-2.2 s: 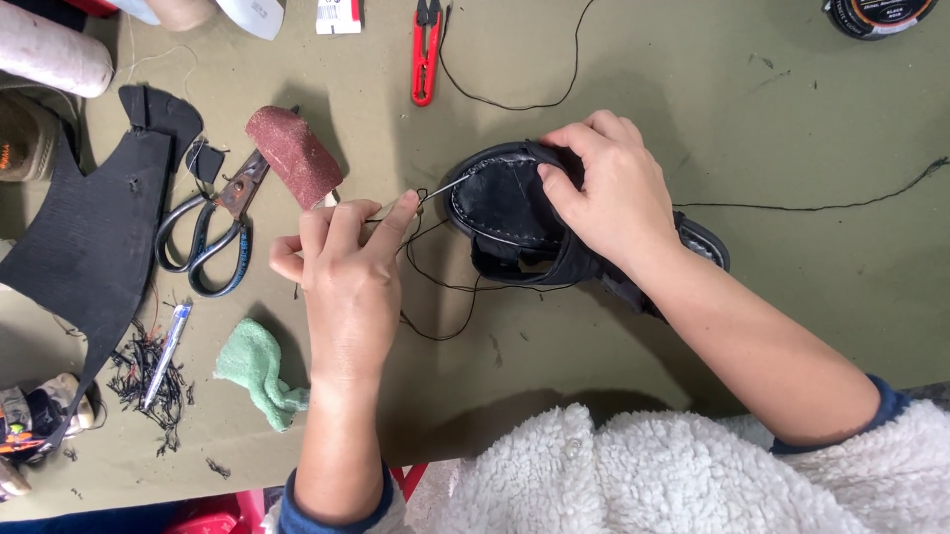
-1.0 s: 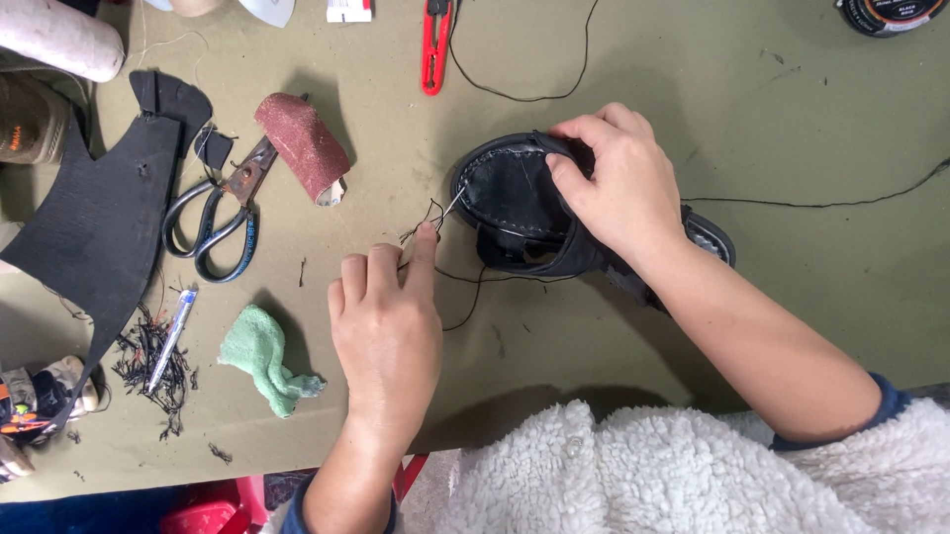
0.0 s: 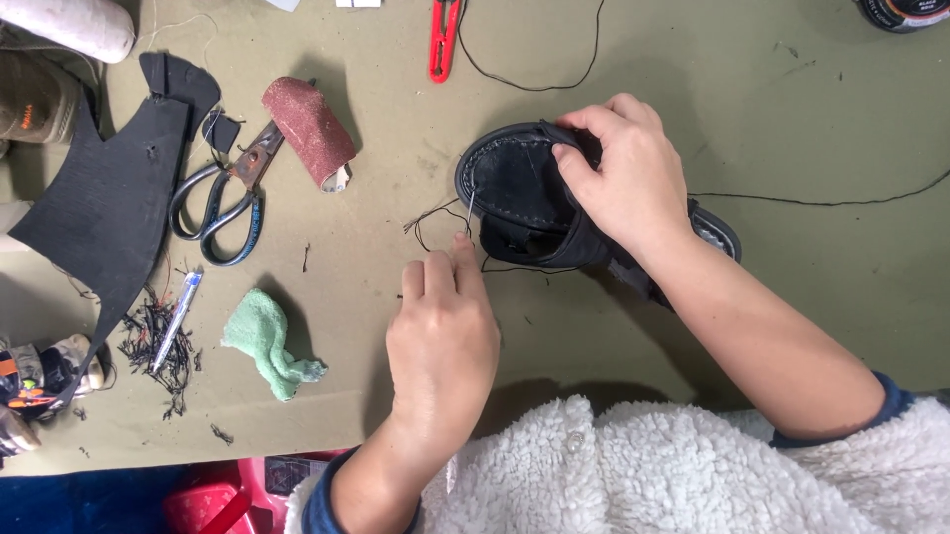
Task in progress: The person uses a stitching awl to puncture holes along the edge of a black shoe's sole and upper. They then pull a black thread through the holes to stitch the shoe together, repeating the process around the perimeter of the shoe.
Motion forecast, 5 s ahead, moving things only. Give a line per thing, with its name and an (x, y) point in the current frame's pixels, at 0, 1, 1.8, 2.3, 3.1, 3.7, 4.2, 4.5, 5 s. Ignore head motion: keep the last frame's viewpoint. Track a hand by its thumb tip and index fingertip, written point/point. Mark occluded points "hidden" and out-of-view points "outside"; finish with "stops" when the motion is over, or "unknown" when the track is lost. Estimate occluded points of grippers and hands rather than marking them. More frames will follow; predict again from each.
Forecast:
black sandal: (576, 215) (580, 216) (579, 217) (583, 226) (571, 238) (547, 247) stops
wooden-handled stitching awl: (466, 243) (490, 256) (484, 265) (400, 192) (390, 208) (394, 244) (406, 234) (408, 235) (407, 244)
left hand: (441, 287)/(458, 240) (480, 278)/(486, 256) (475, 293)/(465, 248) (454, 208)/(447, 207) (453, 225)/(433, 241) (397, 261)/(395, 229) (400, 248)/(406, 218) (401, 248)/(407, 218) (400, 256)/(403, 225)
right hand: (562, 146)/(560, 129) (564, 147)/(563, 130) (569, 145)/(555, 127) (590, 179)/(573, 152) (586, 204)/(574, 174) (512, 191)/(505, 187) stops

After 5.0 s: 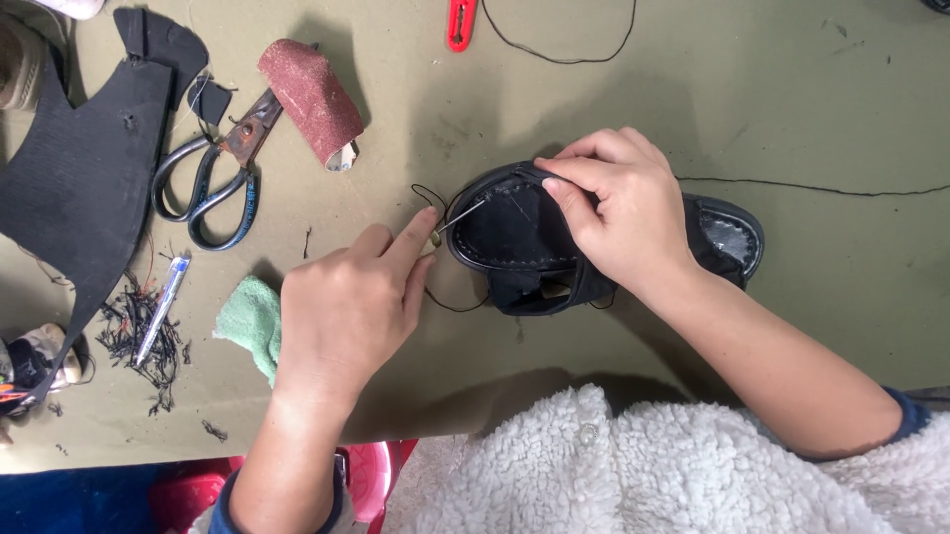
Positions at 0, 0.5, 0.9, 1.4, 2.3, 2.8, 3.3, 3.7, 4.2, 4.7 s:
black sandal: (591, 239) (593, 238) (592, 241) (591, 241) (590, 242) (592, 236) (593, 231) (598, 234) (635, 282) (656, 275)
wooden-handled stitching awl: (432, 237) (442, 231) (428, 246) (416, 269) (369, 239) (447, 175) (424, 171) (394, 179) (423, 238) (455, 218)
left hand: (424, 252)/(428, 217) (431, 244)/(436, 209) (419, 263)/(424, 226) (408, 286)/(410, 247) (416, 235)/(406, 229) (491, 183)/(461, 193) (469, 201)/(460, 190) (445, 168)/(449, 170) (492, 258)/(493, 178) (513, 245)/(522, 169)
right hand: (551, 177)/(544, 177) (551, 176)/(545, 176) (553, 179)/(545, 178) (553, 181)/(544, 179) (556, 181)/(543, 180) (552, 179)/(545, 177) (553, 175)/(550, 176) (560, 174)/(552, 173) (631, 257)/(622, 243) (658, 259)/(651, 235)

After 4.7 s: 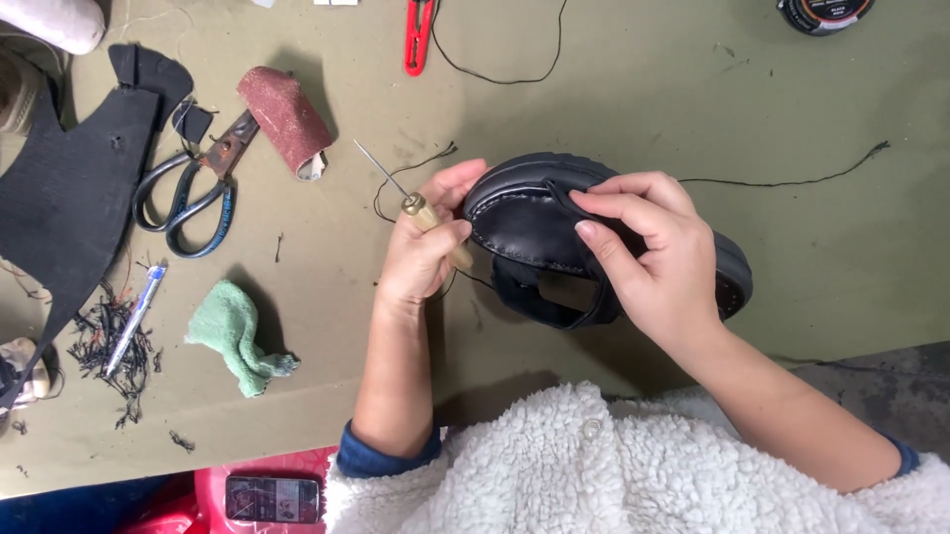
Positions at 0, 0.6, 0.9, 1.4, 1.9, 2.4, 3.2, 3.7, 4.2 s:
black sandal: (591, 243) (587, 254) (567, 276) (550, 230) (541, 225) (534, 216) (561, 186) stops
wooden-handled stitching awl: (417, 208) (415, 209) (402, 204) (369, 205) (374, 209) (381, 210) (475, 284) (546, 206) (514, 199)
black stitching thread: (787, 184) (787, 184) (787, 184) (782, 205) (761, 209) (761, 208) (774, 194) (773, 194) (764, 196)
left hand: (470, 231)/(475, 163) (462, 229)/(470, 174) (448, 222)/(444, 190) (424, 208)/(398, 190) (423, 213)/(401, 198) (425, 217)/(407, 197) (508, 248)/(523, 194) (575, 221)/(539, 204) (543, 210)/(540, 213)
right hand: (584, 221)/(577, 200) (628, 169)/(615, 144) (619, 195)/(584, 167) (614, 220)/(610, 210) (590, 207)/(593, 183) (605, 185)/(614, 192) (635, 157)/(625, 112) (680, 173)/(704, 135) (640, 179)/(652, 141)

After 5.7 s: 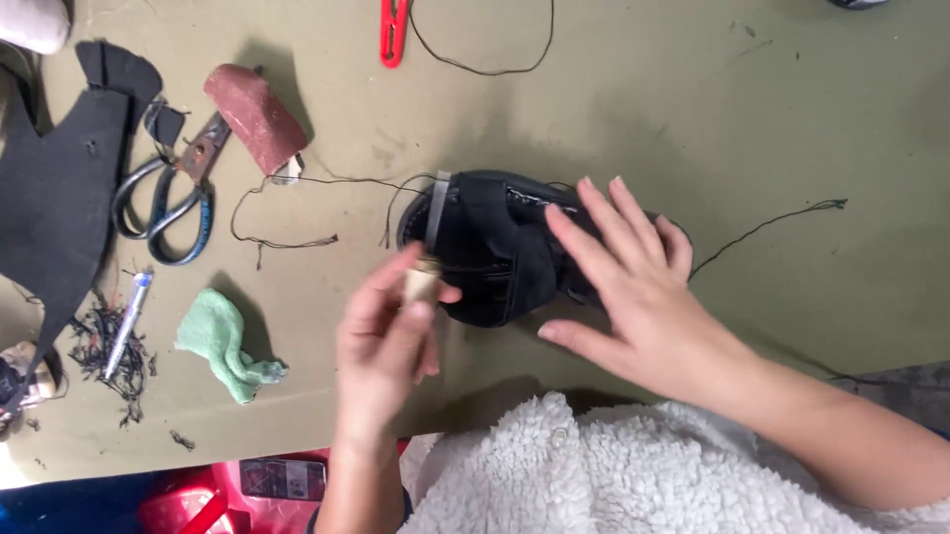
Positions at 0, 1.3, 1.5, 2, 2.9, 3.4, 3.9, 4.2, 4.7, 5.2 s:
black sandal: (527, 245) (543, 247) (523, 257) (534, 263) (523, 247) (517, 241) stops
wooden-handled stitching awl: (425, 274) (507, 267) (504, 279) (504, 273) (511, 263) (515, 261) (512, 259) (514, 259) stops
left hand: (420, 302)/(411, 249) (496, 294)/(508, 249) (491, 294)/(503, 259) (495, 275)/(497, 258) (496, 268)/(506, 243) (503, 269)/(509, 243) (499, 262)/(506, 240) (502, 263)/(508, 242) (507, 258)/(512, 238) (509, 257)/(513, 236)
right hand: (542, 327)/(549, 212) (601, 282)/(600, 206) (566, 319)/(571, 255) (683, 288)/(705, 273) (550, 342)/(550, 299) stops

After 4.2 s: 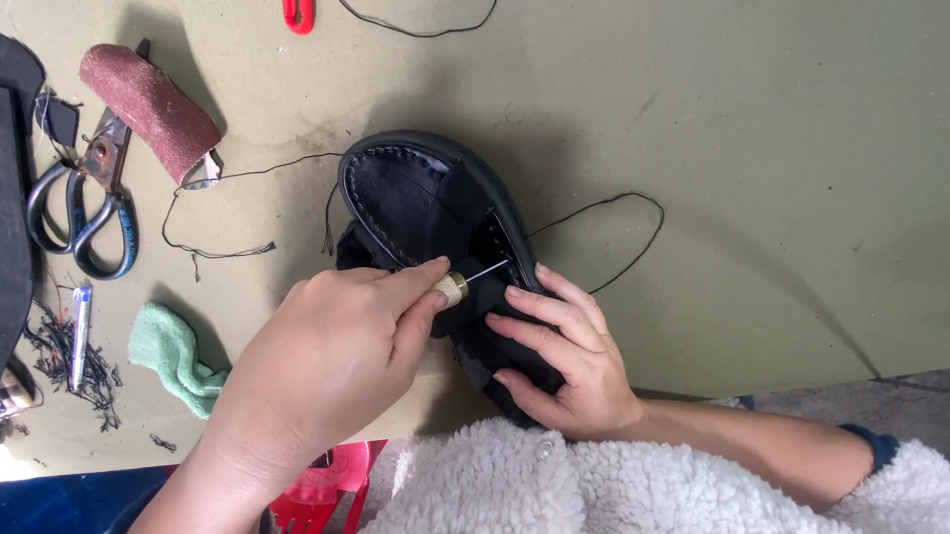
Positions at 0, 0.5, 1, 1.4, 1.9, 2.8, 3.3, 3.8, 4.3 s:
black sandal: (453, 261) (455, 261) (454, 260) (452, 259) (454, 259) (453, 257) (452, 254) (448, 236) (392, 205)
wooden-handled stitching awl: (450, 288) (452, 286) (453, 283) (452, 282) (455, 281) (463, 276) (477, 272) (435, 227) (379, 226)
left hand: (432, 297)/(446, 263) (437, 294)/(449, 259) (439, 292)/(449, 257) (437, 288)/(449, 256) (437, 287)/(452, 254) (449, 285)/(460, 253) (460, 275)/(474, 247) (425, 233)/(432, 204) (363, 256)/(358, 206)
right hand: (500, 367)/(496, 322) (500, 366)/(496, 323) (500, 365)/(496, 322) (498, 367)/(493, 321) (500, 367)/(494, 320) (499, 367)/(493, 321) (497, 368)/(494, 320) (516, 302)/(503, 285) (562, 100)/(537, 3)

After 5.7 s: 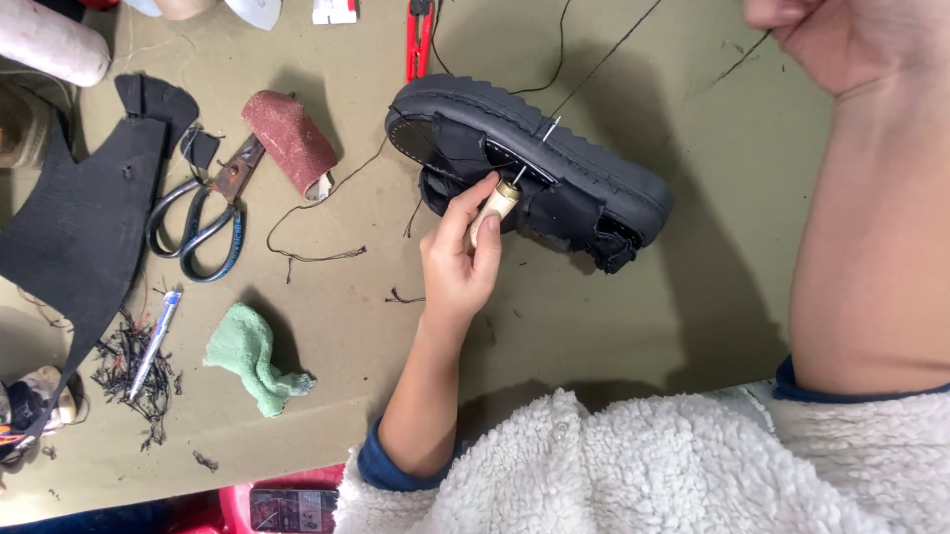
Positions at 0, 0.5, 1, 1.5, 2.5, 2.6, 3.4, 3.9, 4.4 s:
black stitching thread: hidden hidden (593, 76) (572, 114) (595, 62) (597, 59) (582, 73) (573, 81) (567, 118)

